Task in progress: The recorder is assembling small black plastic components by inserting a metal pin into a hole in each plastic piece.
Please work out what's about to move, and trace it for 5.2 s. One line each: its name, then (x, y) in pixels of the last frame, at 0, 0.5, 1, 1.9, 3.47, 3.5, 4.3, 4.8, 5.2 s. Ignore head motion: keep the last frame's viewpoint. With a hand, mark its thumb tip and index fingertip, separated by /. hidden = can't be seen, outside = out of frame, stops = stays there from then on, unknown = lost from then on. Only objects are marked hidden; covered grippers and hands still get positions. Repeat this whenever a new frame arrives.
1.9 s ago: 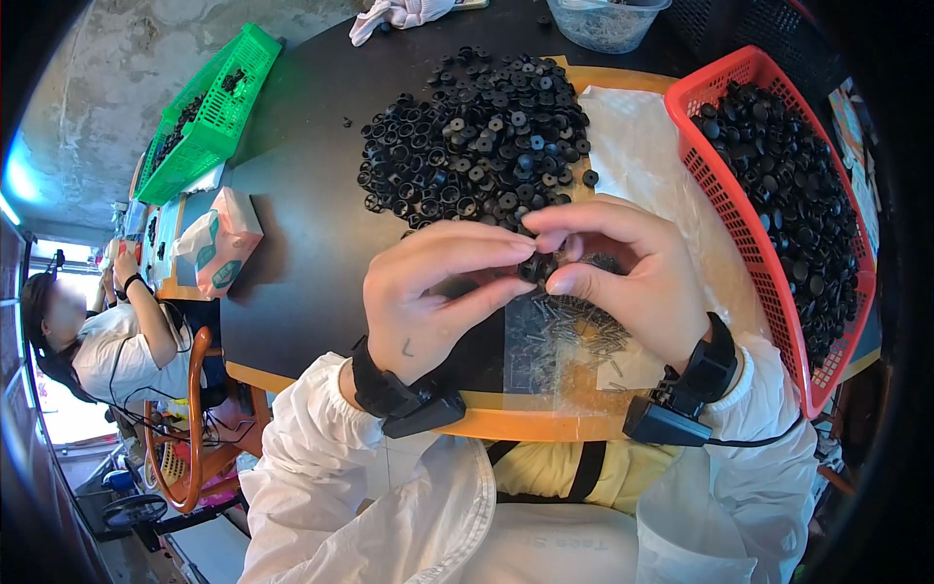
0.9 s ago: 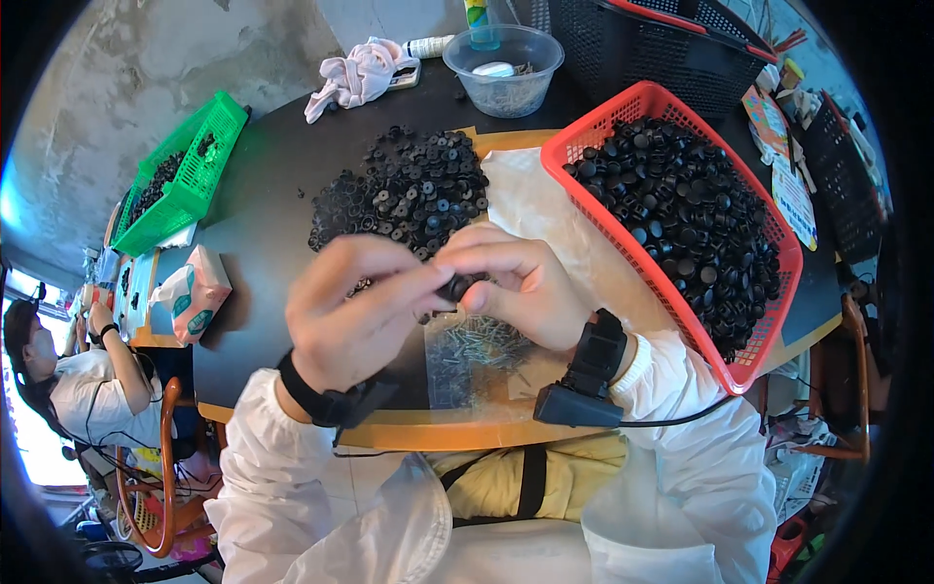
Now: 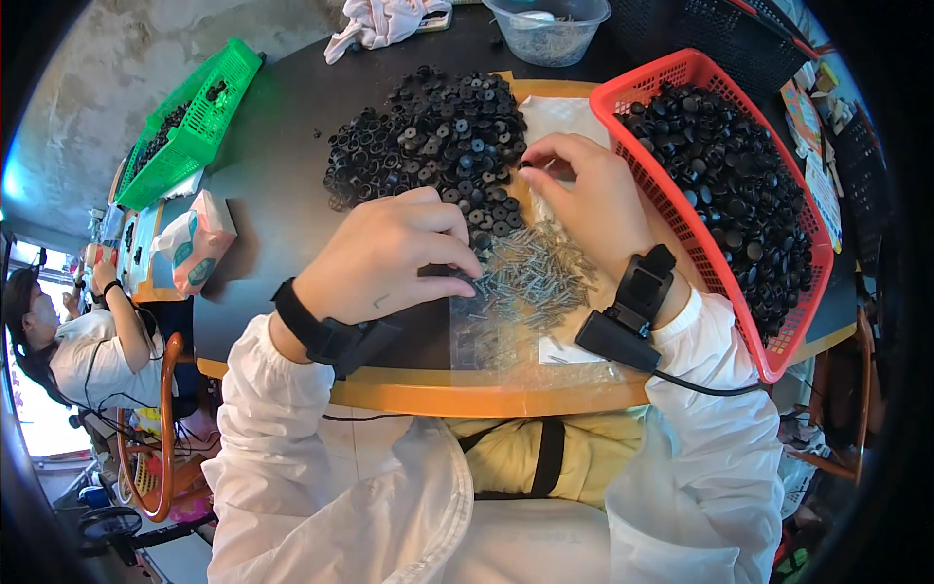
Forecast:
black plastic disc: (524, 165) (510, 189) (496, 225) (495, 229) (492, 223) (490, 222) (482, 232) (479, 238) (482, 242)
black plastic wheel housing: hidden hidden hidden hidden hidden hidden (446, 232) (469, 243) (472, 247)
left hand: (460, 292)/(470, 274) (467, 275)/(469, 267) (468, 240)/(470, 226) (468, 246)/(470, 237) (471, 243)/(459, 209) (470, 245)/(457, 208) (437, 248)/(429, 209) (465, 262)/(462, 223) (473, 266)/(463, 227)
right hand: (528, 178)/(534, 159) (517, 204)/(511, 177) (503, 247)/(504, 213) (505, 251)/(497, 219) (500, 243)/(491, 210) (499, 243)/(487, 208) (494, 253)/(493, 215) (492, 256)/(489, 226) (494, 260)/(494, 230)

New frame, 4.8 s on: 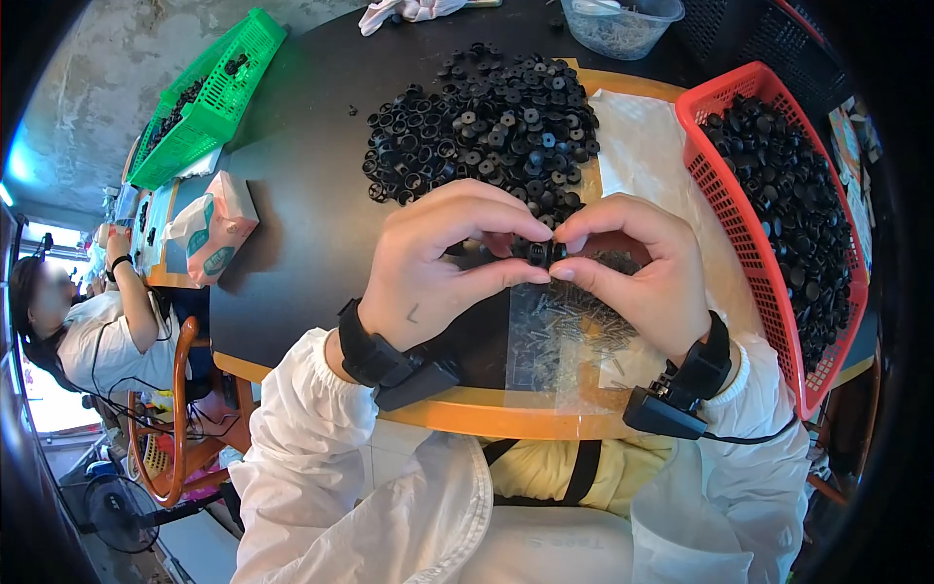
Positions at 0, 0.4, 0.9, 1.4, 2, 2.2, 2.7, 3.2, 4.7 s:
black plastic disc: (556, 253) (560, 259) (566, 262) (569, 268) (569, 293) (566, 294) (716, 112) hidden hidden
black plastic disc: hidden hidden hidden hidden hidden hidden hidden (586, 201) (579, 221)
black plastic wheel housing: (537, 254) (541, 259) (550, 262) (556, 269) (564, 293) (563, 294) (711, 111) hidden hidden
left hand: (529, 274)/(533, 232) (538, 280)/(534, 236) (542, 285)/(538, 238) (544, 291)/(545, 244) (542, 290)/(570, 273) (541, 290)/(556, 268) (685, 131)/(719, 84) (508, 180)/(538, 156) (517, 292)/(524, 276)
right hand: (561, 271)/(561, 237) (566, 276)/(569, 243) (565, 282)/(579, 257) (563, 288)/(582, 270) (575, 295)/(551, 269) (576, 280)/(549, 263) (666, 193)/(592, 179) (581, 218)/(580, 198) (579, 242)/(580, 206)

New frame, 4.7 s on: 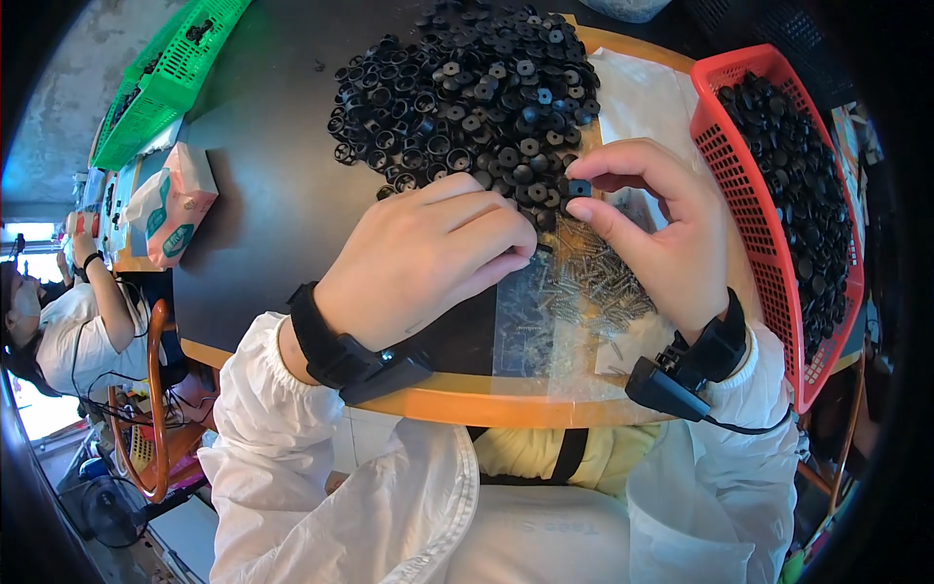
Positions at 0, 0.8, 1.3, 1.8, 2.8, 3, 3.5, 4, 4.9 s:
black plastic disc: (579, 188) (565, 217) (556, 235) (555, 238) (565, 226) (594, 176) (584, 173) (573, 181) (570, 220)
metal pin: hidden (536, 235) (541, 236) (543, 236) (551, 227) (578, 177) (569, 170) (556, 180) (556, 221)
left hand: (505, 266)/(515, 248) (509, 239)/(514, 217) (513, 241)/(516, 222) (526, 249)/(530, 214) (537, 269)/(531, 179) (430, 230)/(402, 177) (408, 242)/(402, 200) (423, 235)/(424, 205) (474, 243)/(471, 215)
right hand: (578, 211)/(582, 171) (560, 250)/(562, 228) (559, 256)/(568, 212) (555, 258)/(566, 222) (573, 247)/(571, 204) (600, 191)/(596, 162) (591, 186)/(585, 161) (578, 198)/(573, 172) (570, 236)/(572, 200)

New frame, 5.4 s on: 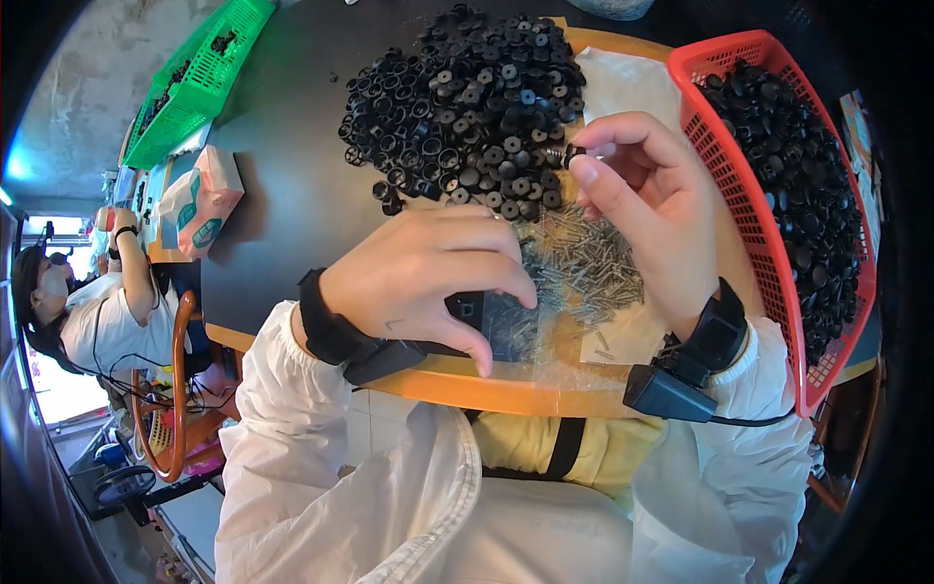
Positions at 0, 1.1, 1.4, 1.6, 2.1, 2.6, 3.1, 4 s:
black plastic disc: (574, 156) (536, 209) (533, 208) (538, 211) (543, 218) (547, 230) (543, 228) (536, 273)
black plastic wheel housing: hidden (515, 204) (518, 208) (521, 211) (527, 218) (532, 229) (529, 227) (533, 273)
left hand: (485, 367)/(516, 296) (506, 224)/(502, 173) (510, 230)/(511, 178) (516, 233)/(518, 181) (521, 238)/(527, 186) (528, 263)/(522, 204) (526, 264)/(517, 201) (524, 263)/(552, 239)
right hand: (571, 173)/(574, 144) (542, 230)/(545, 196) (540, 234)/(543, 196) (543, 235)/(547, 197) (545, 234)/(552, 197) (546, 255)/(557, 221) (550, 254)/(544, 209) (540, 283)/(523, 252)

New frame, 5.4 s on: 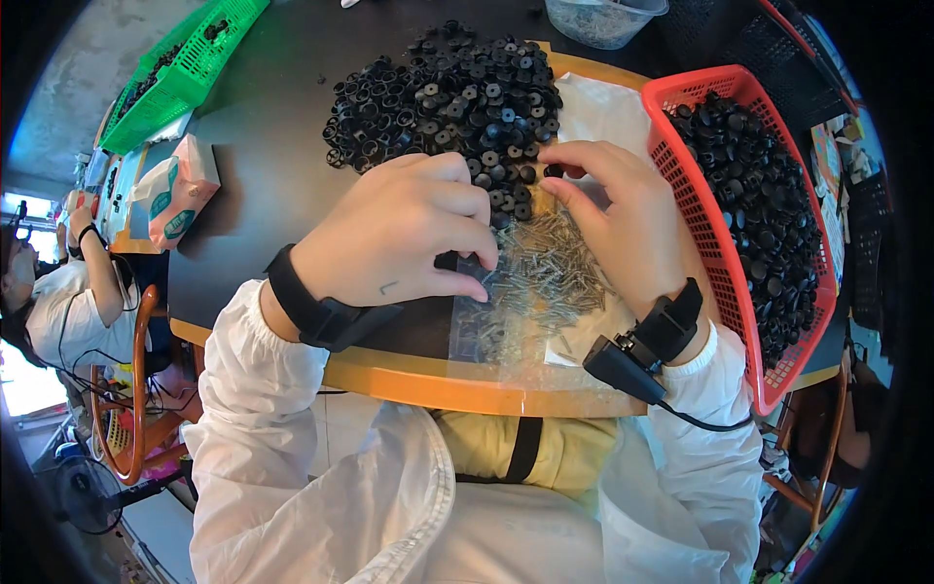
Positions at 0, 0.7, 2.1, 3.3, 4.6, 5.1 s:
black plastic disc: (553, 171) (527, 213) (554, 180) (516, 221) (527, 224) (517, 224)
black plastic wheel housing: hidden hidden hidden (492, 219) (510, 228) (506, 225)
metal pin: hidden (510, 212) (540, 177) (504, 221) hidden hidden
left hand: (474, 282)/(479, 261) (483, 222)/(485, 204) (413, 273)/(418, 226) (475, 245)/(480, 186) (485, 255)/(499, 206) (485, 255)/(497, 202)
right hand: (550, 190)/(555, 160) (526, 234)/(530, 186) (556, 196)/(554, 167) (516, 245)/(519, 207) (526, 248)/(533, 210) (533, 248)/(525, 208)

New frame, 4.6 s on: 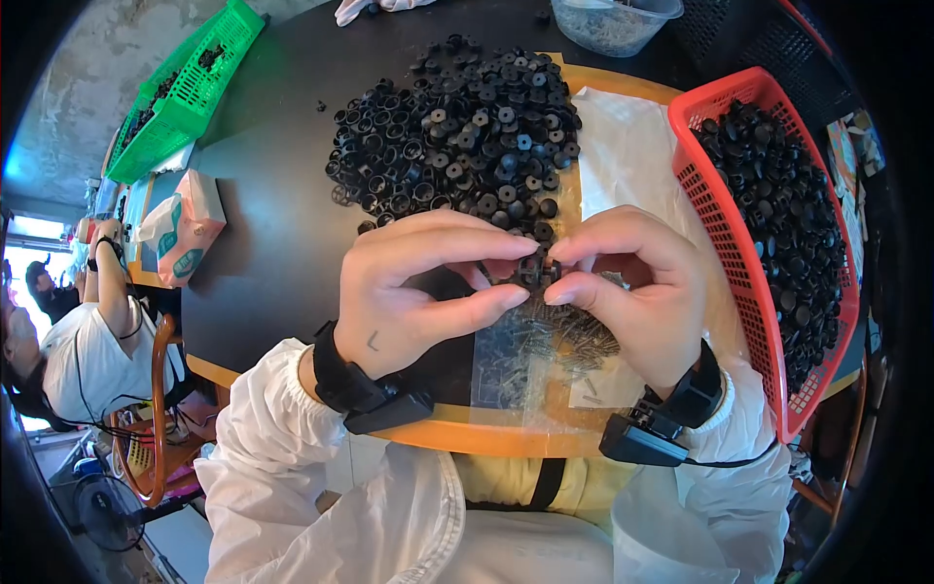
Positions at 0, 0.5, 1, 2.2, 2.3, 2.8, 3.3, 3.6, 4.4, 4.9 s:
black plastic disc: (550, 270) (540, 271) (534, 289) (545, 280) (612, 182) hidden hidden hidden hidden hidden
black plastic disc: hidden hidden hidden hidden hidden hidden (564, 167) (570, 169) (554, 244) (551, 252)
black plastic wheel housing: (531, 272) (527, 271) (528, 286) (539, 280) (606, 181) hidden hidden hidden hidden hidden
left hand: (506, 300)/(519, 249) (506, 301)/(517, 245) (514, 316)/(520, 255) (535, 305)/(564, 242) (580, 219)/(631, 140) (659, 168)/(677, 139) (507, 323)/(510, 305) (510, 314)/(512, 305) (500, 254)/(505, 243) (507, 263)/(512, 256)
right hand: (549, 295)/(556, 253) (557, 295)/(548, 254) (540, 316)/(522, 273) (581, 311)/(534, 261) (598, 238)/(550, 211) (584, 199)/(578, 173) (570, 182)/(572, 155) (576, 189)/(573, 164) (546, 270)/(552, 230) (543, 279)/(552, 232)

